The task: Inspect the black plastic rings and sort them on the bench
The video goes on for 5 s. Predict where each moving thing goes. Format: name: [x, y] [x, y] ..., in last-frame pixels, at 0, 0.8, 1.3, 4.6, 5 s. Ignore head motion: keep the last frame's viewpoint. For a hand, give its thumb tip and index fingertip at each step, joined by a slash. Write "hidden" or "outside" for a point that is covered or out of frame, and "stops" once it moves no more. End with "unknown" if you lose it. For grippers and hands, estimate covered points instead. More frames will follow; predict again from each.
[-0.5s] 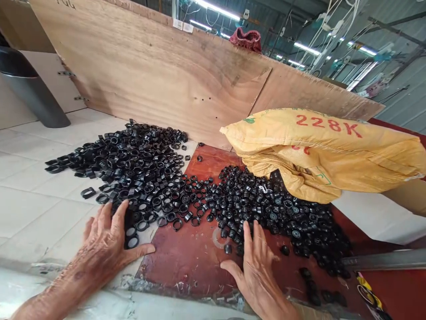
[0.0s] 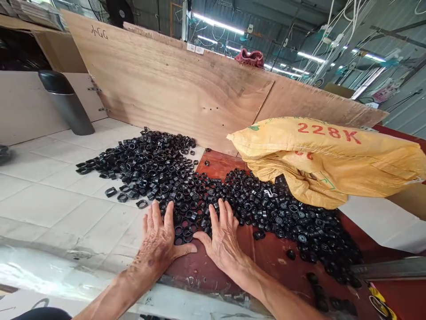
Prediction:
left hand: [197, 244]/[169, 204] [183, 246]/[184, 249] [184, 251]/[187, 237] [186, 251]/[189, 244] [189, 252]/[193, 242]
right hand: [198, 232]/[210, 206] [210, 246]/[212, 248] [196, 248]/[194, 236] unknown

